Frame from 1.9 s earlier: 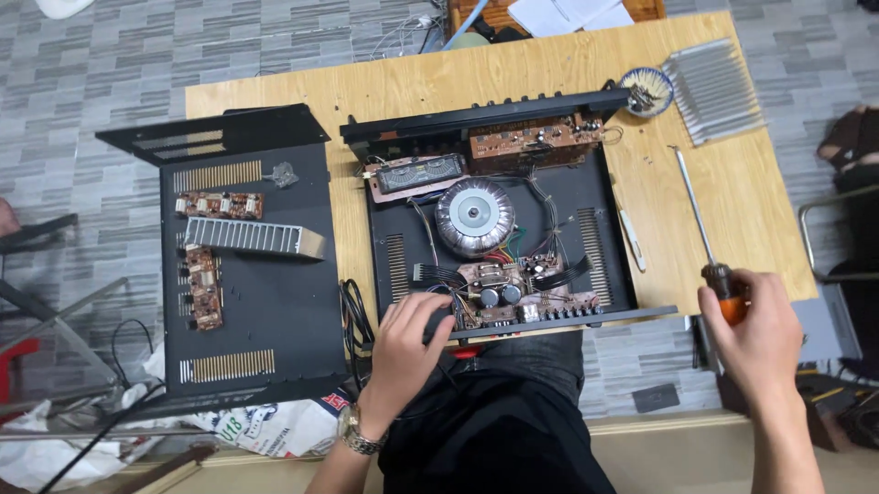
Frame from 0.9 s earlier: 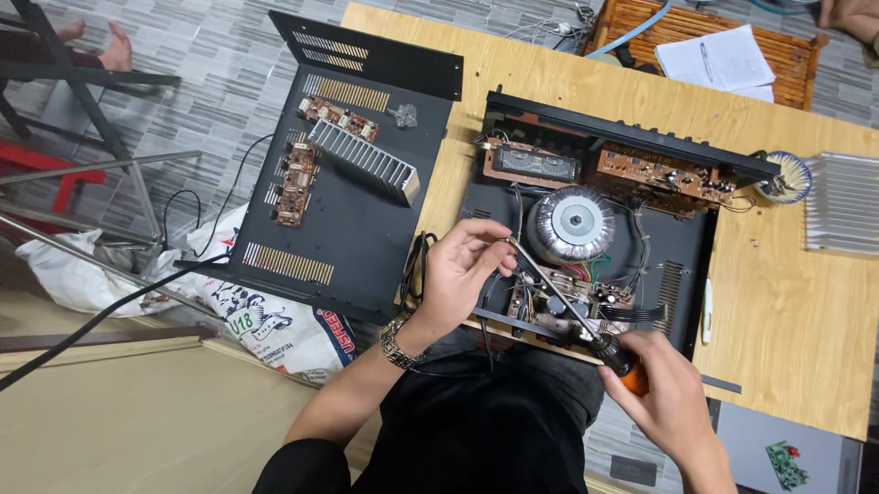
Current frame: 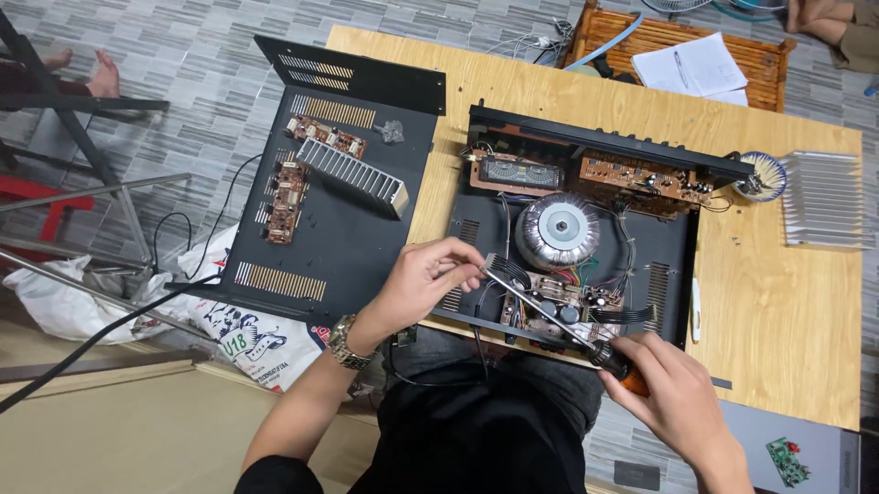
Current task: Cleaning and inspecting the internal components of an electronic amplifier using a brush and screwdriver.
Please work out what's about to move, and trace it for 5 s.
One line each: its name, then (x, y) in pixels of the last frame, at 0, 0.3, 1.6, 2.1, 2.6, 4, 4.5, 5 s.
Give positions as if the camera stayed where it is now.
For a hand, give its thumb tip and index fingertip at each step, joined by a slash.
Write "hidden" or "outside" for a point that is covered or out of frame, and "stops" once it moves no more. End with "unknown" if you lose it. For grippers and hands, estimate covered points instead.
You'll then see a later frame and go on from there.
orange-handled screwdriver: (569, 331) (568, 334) (561, 329) (552, 305) stops
left hand: (479, 271)/(483, 266) (477, 276)/(480, 269) (471, 274)/(472, 273) (464, 274)/(467, 272) (463, 279)/(465, 281) stops
right hand: (604, 374)/(616, 346) (602, 375)/(612, 348) (597, 363)/(607, 338) (588, 334)/(590, 309) (584, 330)/(584, 314) stops

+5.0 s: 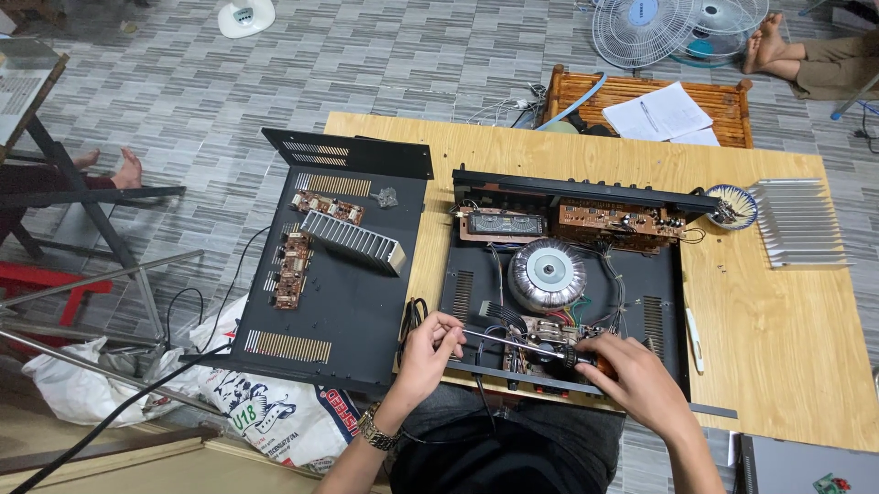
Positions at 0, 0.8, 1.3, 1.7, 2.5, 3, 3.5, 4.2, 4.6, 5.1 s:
orange-handled screwdriver: (541, 351) (541, 351) (543, 351) (547, 350) (630, 284) stops
left hand: (457, 329)/(461, 331) (458, 330)/(462, 330) (461, 332)/(463, 331) (464, 335)/(463, 312) (469, 255)/(498, 227) (500, 229)/(501, 221) (490, 209)/(490, 205) (494, 203)/(491, 210) (501, 231)/(490, 210) (508, 203)/(502, 219)
right hand: (577, 368)/(576, 354) (578, 367)/(577, 353) (580, 367)/(577, 348) (590, 365)/(583, 348) (639, 333)/(645, 309) stops

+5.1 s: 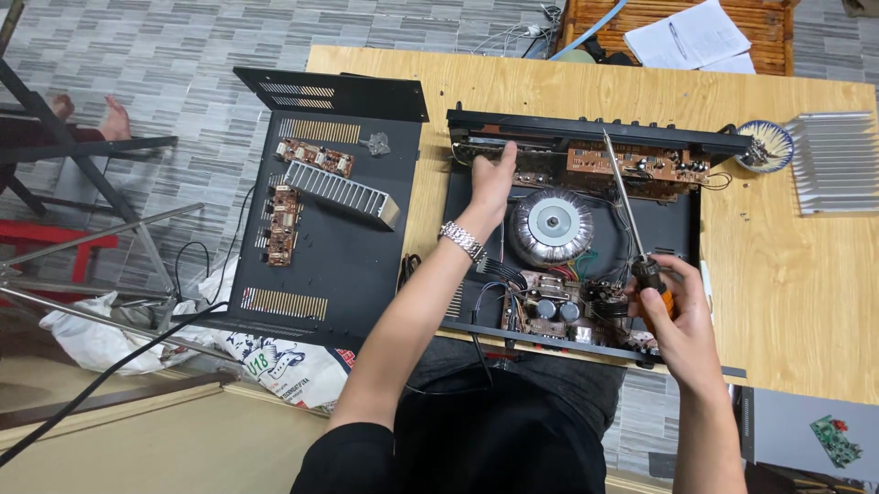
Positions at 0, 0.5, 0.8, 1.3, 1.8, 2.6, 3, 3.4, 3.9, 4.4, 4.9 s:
left hand: (511, 145)/(505, 163) (515, 150)/(477, 162) (515, 149)/(490, 159) (513, 142)/(499, 158) (515, 141)/(506, 161) (511, 136)/(508, 155) (504, 130)/(518, 150) (508, 136)/(502, 154) (518, 133)/(510, 151) (518, 135)/(498, 148) (519, 134)/(519, 147)

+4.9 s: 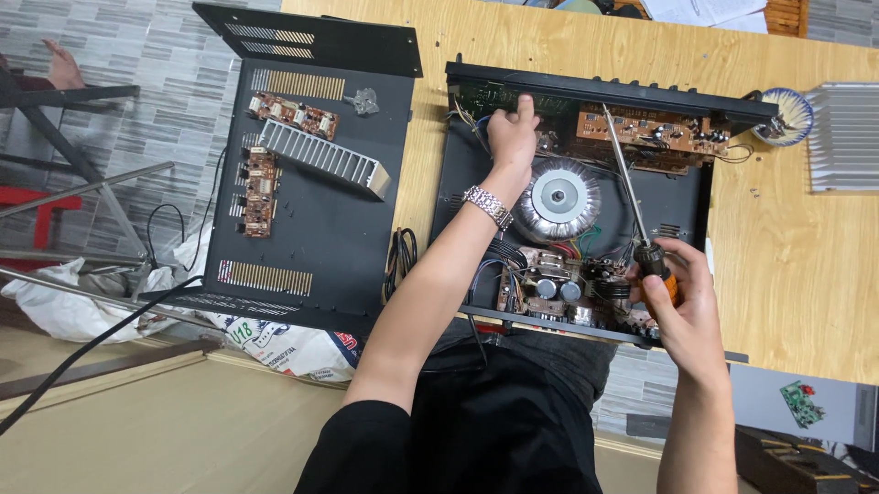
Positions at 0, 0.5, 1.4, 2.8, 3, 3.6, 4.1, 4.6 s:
orange-handled screwdriver: (639, 220) (642, 217) (624, 232) (599, 196) (591, 195) (570, 197) stops
left hand: (524, 95)/(522, 111) (523, 94)/(501, 109) (523, 94)/(519, 109) (527, 90)/(522, 106) (527, 91)/(521, 106) (529, 87)/(521, 105) (529, 92)/(520, 109) (525, 91)/(520, 112)
right hand: (650, 277)/(658, 245) (651, 274)/(661, 243) (617, 308)/(622, 252) (593, 261)/(615, 222) (590, 249)/(592, 232) (585, 226)/(553, 220) (573, 230)/(563, 226) (580, 226)/(561, 223)

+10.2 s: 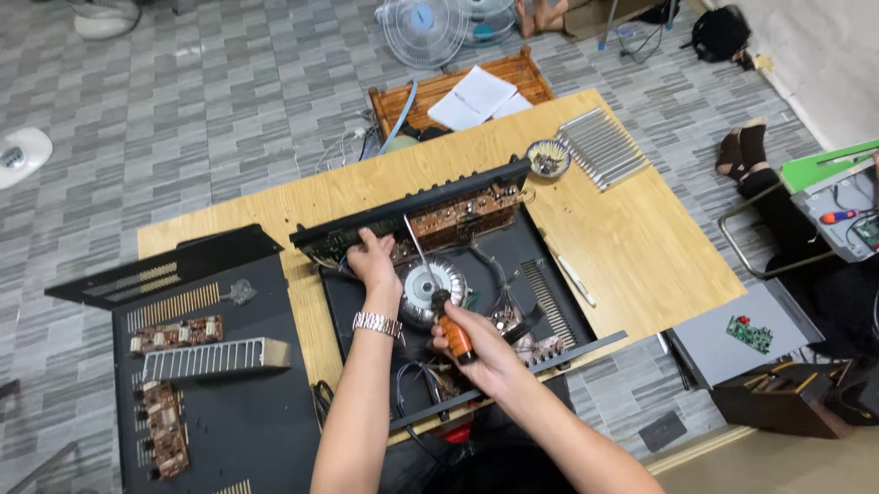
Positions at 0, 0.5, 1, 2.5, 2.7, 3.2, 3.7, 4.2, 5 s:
orange-handled screwdriver: (438, 290) (437, 288) (566, 261) (625, 265) (627, 258) (482, 243) (462, 255) stops
left hand: (361, 226)/(371, 239) (361, 227)/(369, 239) (359, 228)/(369, 240) (361, 228)/(370, 241) (360, 230)/(369, 241) (363, 230)/(367, 239) (367, 229)/(378, 233) (383, 233)/(389, 229) (385, 230)/(390, 231)
right hand: (444, 305)/(441, 315) (447, 303)/(438, 310) (579, 278)/(584, 257) (631, 286)/(643, 283) (637, 284)/(650, 279) (509, 270)/(516, 252) (490, 273)/(494, 262) stops

